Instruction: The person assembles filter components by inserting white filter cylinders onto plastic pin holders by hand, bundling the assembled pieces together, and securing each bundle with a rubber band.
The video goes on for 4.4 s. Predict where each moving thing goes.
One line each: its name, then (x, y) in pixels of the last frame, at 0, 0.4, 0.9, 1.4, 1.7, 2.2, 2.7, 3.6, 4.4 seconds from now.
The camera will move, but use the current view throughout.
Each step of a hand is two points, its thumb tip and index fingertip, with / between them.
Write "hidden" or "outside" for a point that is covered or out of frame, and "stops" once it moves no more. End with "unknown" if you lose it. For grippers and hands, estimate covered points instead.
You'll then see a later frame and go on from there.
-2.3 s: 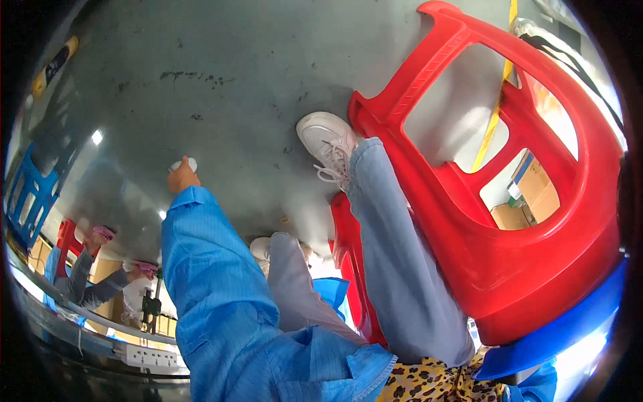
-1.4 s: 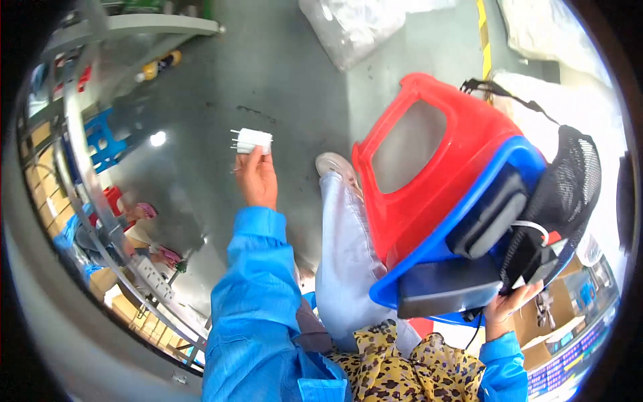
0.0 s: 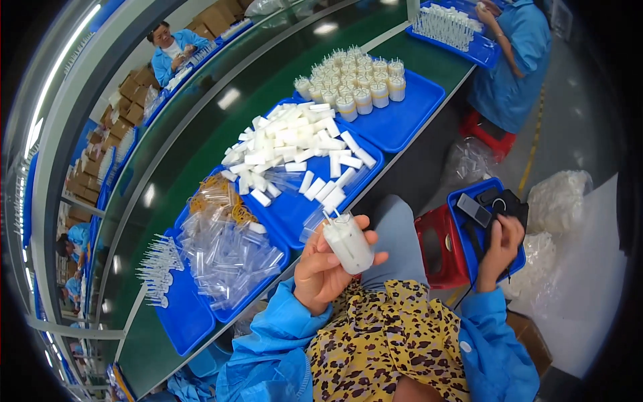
bundle of white filter cylinders on a pin holder: (348, 242) (276, 290) (280, 305) (222, 310) (215, 284) (280, 202) (230, 233) (241, 259) (238, 245)
clear plastic sleeve: hidden hidden hidden hidden hidden hidden hidden (246, 220) (265, 192)
left hand: (337, 260)/(341, 227) (267, 298)/(288, 260) (270, 319)/(281, 285) (238, 319)/(225, 339) (228, 295)/(218, 312) (233, 244)/(215, 236) (246, 245)/(216, 226) (252, 268)/(231, 257) (244, 260)/(231, 249)
right hand: (495, 225)/(500, 217) (295, 294)/(279, 292) (377, 227)/(381, 224) (244, 329)/(221, 287) (220, 297)/(214, 272) (279, 196)/(279, 185) (249, 211)/(242, 202) (250, 229)/(235, 218) (275, 182)/(257, 186)

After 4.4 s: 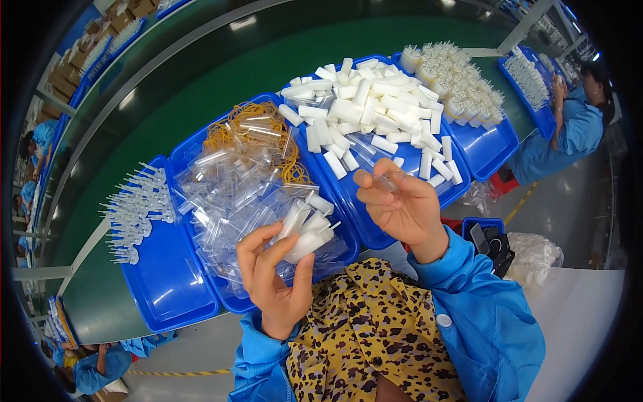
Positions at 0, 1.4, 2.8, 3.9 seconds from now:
clear plastic sleeve: (386, 181) (328, 236) (322, 230) (325, 220)
right hand: (403, 174)/(379, 168) (353, 232)/(354, 202) (343, 222)/(342, 201) (317, 265)/(317, 179)

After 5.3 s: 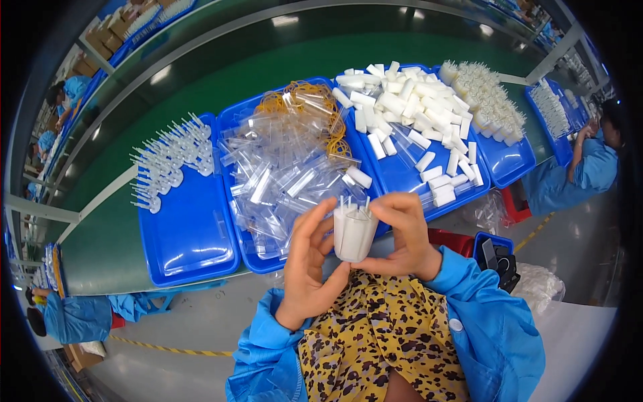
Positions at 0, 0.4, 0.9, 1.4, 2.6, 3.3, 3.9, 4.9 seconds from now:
bundle of white filter cylinders on a pin holder: (354, 233) (319, 218) (323, 210) (333, 208) (330, 206) (324, 207) (327, 209) (339, 209)
clear plastic sleeve: hidden hidden (378, 161) hidden (360, 203) (356, 209) (370, 200) (367, 188)
left hand: (350, 257)/(323, 201) (320, 236)/(302, 204) (331, 231)/(310, 218) (339, 228)/(316, 206) (339, 221)/(330, 199) (337, 220)/(336, 207) (347, 227)/(332, 208) (341, 229)/(334, 195)
right hand: (352, 258)/(363, 207) (356, 170)/(355, 143) (384, 168)/(364, 148) (423, 171)/(399, 153) (378, 200)/(362, 190) (375, 197)/(358, 193) (382, 196)/(371, 172) (366, 198)/(385, 154)

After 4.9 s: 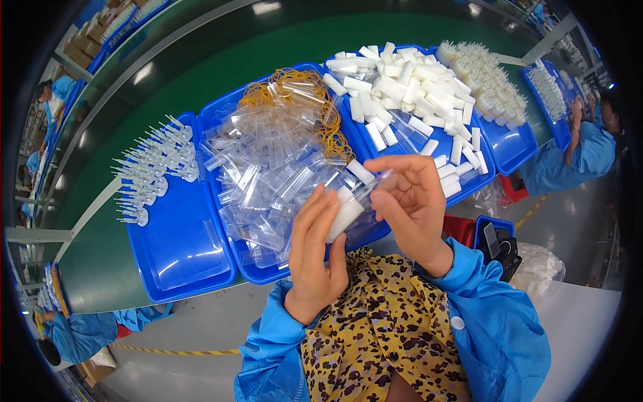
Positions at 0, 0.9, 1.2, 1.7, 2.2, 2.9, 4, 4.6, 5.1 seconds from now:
bundle of white filter cylinders on a pin holder: (342, 212) (292, 209) (311, 208) (321, 209) (283, 213) (277, 211) (329, 209) (331, 202) (327, 212)
clear plastic sleeve: (372, 188) (301, 191) (317, 193) (329, 203) hidden hidden hidden hidden hidden
clear plastic sleeve: hidden hidden hidden hidden hidden (361, 161) (374, 213) (375, 211) (375, 225)
left hand: (344, 233)/(335, 199) (308, 229)/(278, 205) (326, 231)/(295, 205) (332, 235)/(309, 206) (286, 246)/(272, 224) (289, 237)/(251, 215) (339, 233)/(323, 216) (339, 230)/(335, 211) (346, 228)/(332, 215)
right hand: (372, 200)/(391, 149) (371, 192)/(371, 164) (333, 245)/(329, 178) (329, 238)/(337, 178) (355, 193)/(355, 175) (362, 170)/(359, 157) (379, 213)/(360, 197) (381, 209)/(362, 193) (372, 234)/(359, 213)

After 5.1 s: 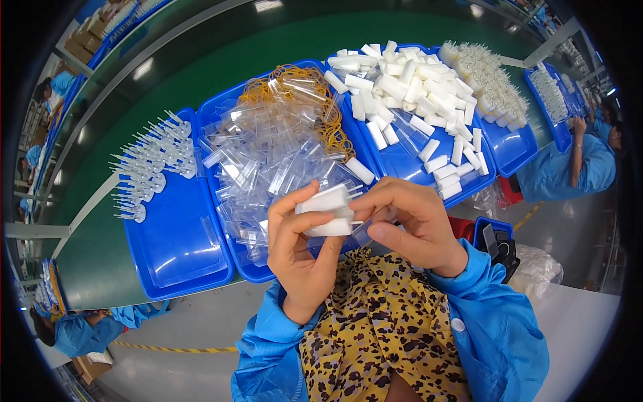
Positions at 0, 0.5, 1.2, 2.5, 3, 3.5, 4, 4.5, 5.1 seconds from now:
bundle of white filter cylinders on a pin holder: (325, 211) (329, 216) (333, 216) (346, 206) (348, 210) (322, 208) (326, 211) (341, 218) (346, 212)
clear plastic sleeve: (374, 224) (381, 208) (377, 212) (371, 183) (357, 199) hidden hidden hidden hidden
clear plastic sleeve: hidden hidden hidden hidden hidden hidden (423, 146) (431, 174) (374, 249)
left hand: (345, 227)/(330, 214) (349, 232)/(334, 218) (353, 233)/(339, 214) (344, 229)/(332, 205) (350, 236)/(331, 222) (329, 232)/(304, 215) (319, 237)/(304, 213) (343, 240)/(320, 213) (354, 235)/(335, 212)
right hand: (371, 233)/(358, 212) (384, 214)/(376, 186) (378, 221)/(376, 199) (355, 223)/(387, 154) (344, 248)/(361, 162) (377, 209)/(392, 145) (424, 160)/(425, 143) (446, 167)/(434, 147) (382, 230)/(363, 207)

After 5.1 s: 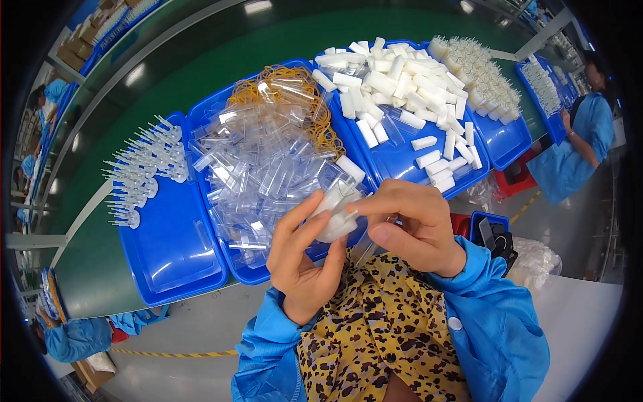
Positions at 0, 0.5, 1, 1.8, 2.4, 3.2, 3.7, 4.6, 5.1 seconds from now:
bundle of white filter cylinders on a pin holder: (337, 211) (330, 212) (326, 211) (324, 215) (339, 205) (305, 215) (279, 227) (244, 215) (270, 213)
clear plastic sleeve: (366, 247) (378, 196) (377, 207) (364, 213) (359, 184) hidden hidden hidden hidden
yellow rubber band: hidden hidden hidden hidden hidden hidden (323, 115) (296, 113) (302, 183)
left hand: (346, 234)/(325, 211) (338, 227)/(321, 213) (339, 225)/(328, 213) (342, 227)/(332, 212) (344, 227)/(313, 203) (318, 238)/(282, 213) (292, 251)/(254, 221) (231, 245)/(220, 203) (241, 240)/(241, 196)
right hand: (373, 228)/(352, 205) (398, 190)/(380, 170) (396, 198)/(379, 175) (381, 211)/(369, 189) (334, 233)/(375, 146) (349, 129)/(340, 108) (336, 116)/(333, 113) (350, 98)/(323, 97) (356, 208)/(353, 189)

